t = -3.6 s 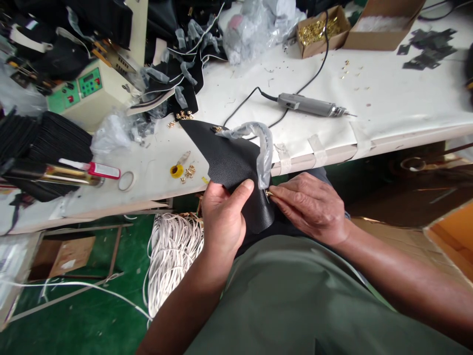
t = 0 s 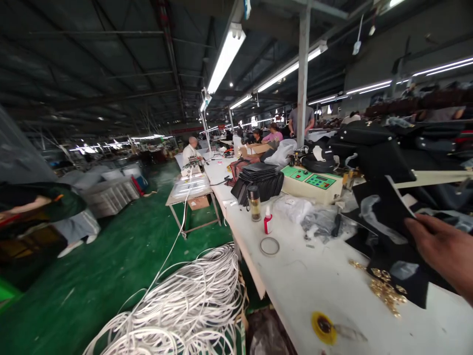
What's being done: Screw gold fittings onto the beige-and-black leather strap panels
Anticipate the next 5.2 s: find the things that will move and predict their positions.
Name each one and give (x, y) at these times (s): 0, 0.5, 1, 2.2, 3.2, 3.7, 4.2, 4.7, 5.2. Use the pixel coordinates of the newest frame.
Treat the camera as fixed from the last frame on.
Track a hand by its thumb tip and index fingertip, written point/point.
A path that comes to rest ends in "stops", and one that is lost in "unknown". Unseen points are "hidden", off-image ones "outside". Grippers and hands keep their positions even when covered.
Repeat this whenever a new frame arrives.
beige-and-black leather panel with wrapped handle: (388, 217) outside outside outside hidden hidden hidden hidden hidden

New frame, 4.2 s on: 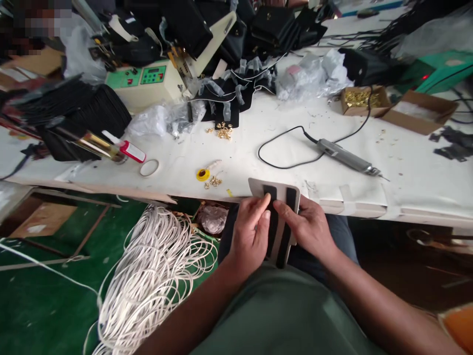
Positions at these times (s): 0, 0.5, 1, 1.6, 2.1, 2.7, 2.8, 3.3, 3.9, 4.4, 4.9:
beige-and-black leather panel with wrapped handle: (276, 221) (294, 213) (290, 212) (285, 217) (290, 215) (284, 210) stops
left hand: (266, 215)/(271, 196) (287, 186)/(279, 177) (290, 183)/(283, 181) (287, 185)/(284, 180) (286, 184)/(284, 178) (285, 184)/(284, 175) (285, 184)/(284, 175) (283, 184)/(281, 167) (286, 181)/(289, 178) stops
right hand: (277, 202)/(275, 207) (295, 183)/(292, 192) (295, 185)/(297, 190) (293, 186)/(299, 189) (293, 185)/(295, 185) (294, 183)/(296, 185) (295, 184)/(297, 185) (293, 184)/(296, 185) (294, 176)/(296, 175) (407, 157)/(407, 158) (401, 157)/(403, 163)

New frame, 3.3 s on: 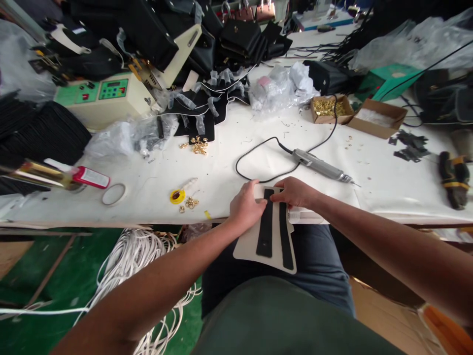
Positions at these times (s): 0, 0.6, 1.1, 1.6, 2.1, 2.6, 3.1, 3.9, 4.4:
beige-and-black leather panel with wrapped handle: (266, 231) (262, 233) (263, 231) (265, 232) (268, 234) (269, 237) (271, 237) stops
small gold screw: hidden hidden hidden hidden hidden (379, 158) (270, 195) stops
left hand: (264, 200)/(260, 182) (266, 197)/(269, 194) (265, 197)/(268, 194) (267, 198)/(268, 195) (269, 201)/(269, 196) (269, 201)/(269, 196) (271, 202)/(270, 195) stops
right hand: (273, 200)/(276, 200) (274, 192)/(276, 190) (375, 163)/(375, 164) (370, 163)/(373, 168) (371, 165)/(375, 167) (379, 162)/(379, 159) (270, 198)/(272, 201) stops

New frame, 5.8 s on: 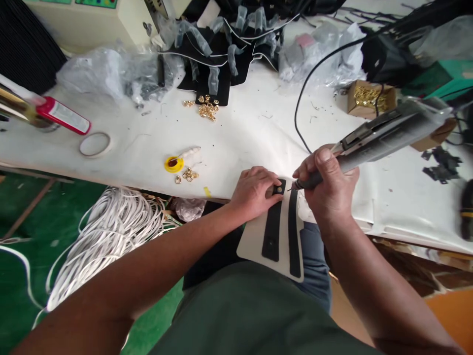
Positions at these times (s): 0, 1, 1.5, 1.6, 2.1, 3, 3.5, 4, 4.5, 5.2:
gray corded electric screwdriver: (370, 141) (339, 154) (341, 154) (341, 154) (334, 155) (332, 154) (336, 159) (337, 158) (338, 153) (317, 157)
right hand: (320, 150)/(319, 165) (292, 165)/(298, 183) (291, 165)/(298, 184) (290, 166)/(296, 184) (284, 168)/(295, 183) (283, 167)/(293, 180) (288, 170)/(295, 180) (286, 171)/(292, 176) (287, 166)/(284, 168) (276, 171)/(282, 181)

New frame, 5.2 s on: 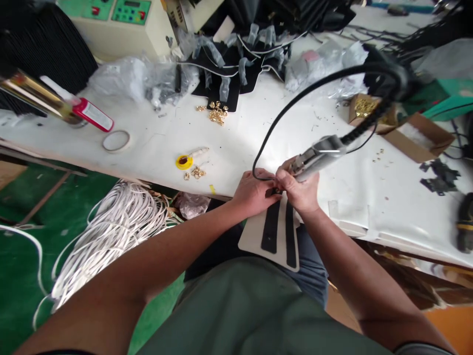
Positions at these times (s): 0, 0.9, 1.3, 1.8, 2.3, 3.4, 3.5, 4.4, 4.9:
beige-and-black leather panel with wrapped handle: (271, 230) (269, 222) (271, 222) (250, 211) (254, 216) (248, 215) (248, 215) (258, 220) (262, 224)
gray corded electric screwdriver: (312, 161) (336, 171) stops
gold metal fitting: hidden hidden (283, 194) (283, 194) (283, 194) (280, 193) (280, 192) (271, 206) (273, 209)
left hand: (279, 195)/(281, 188) (277, 196)/(270, 186) (267, 214)/(265, 197) (240, 207)/(245, 209) (237, 204)/(246, 208) (230, 204)/(237, 206) (231, 203)/(239, 208) (249, 209)/(253, 211) (254, 215)/(259, 219)
right hand: (276, 171)/(282, 182) (299, 202)/(302, 188) (271, 232)/(268, 219) (247, 245)/(243, 233) (292, 207)/(290, 206) (279, 193)/(280, 193) (278, 195)/(283, 195) (272, 211)/(271, 208) (278, 215)/(276, 217)

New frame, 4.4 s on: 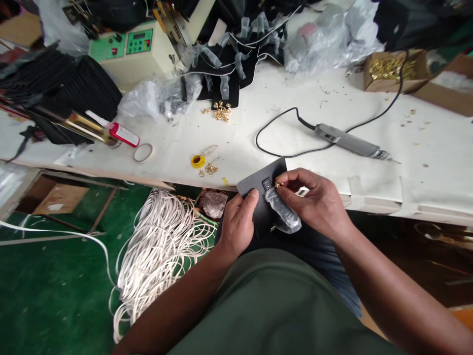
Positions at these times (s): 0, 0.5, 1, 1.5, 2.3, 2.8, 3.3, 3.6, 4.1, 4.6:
beige-and-black leather panel with wrapped handle: (266, 199) (271, 203) (272, 204) (273, 204) (277, 196) (282, 196) (286, 198) (286, 199) (288, 193) (283, 197)
gold metal fitting: (277, 184) (279, 187) (278, 188) (279, 191) (283, 189) (285, 192) (289, 195) (291, 197) (290, 192) (281, 189)
left hand: (256, 189)/(261, 192) (261, 194)/(268, 199) (263, 197)/(269, 209) (263, 197)/(269, 207) (271, 201)/(279, 196) (273, 203)/(282, 203) (277, 205)/(286, 202) (280, 208)/(287, 204) (283, 208)/(288, 190) (297, 223)/(293, 187)
right hand: (279, 189)/(278, 186) (285, 192)/(283, 195) (283, 193)/(280, 188) (284, 194)/(282, 195) (285, 194)/(287, 196) (292, 197)/(290, 200) (294, 201)/(293, 203) (297, 203)/(294, 204) (295, 195)/(293, 196) (280, 219)/(283, 193)

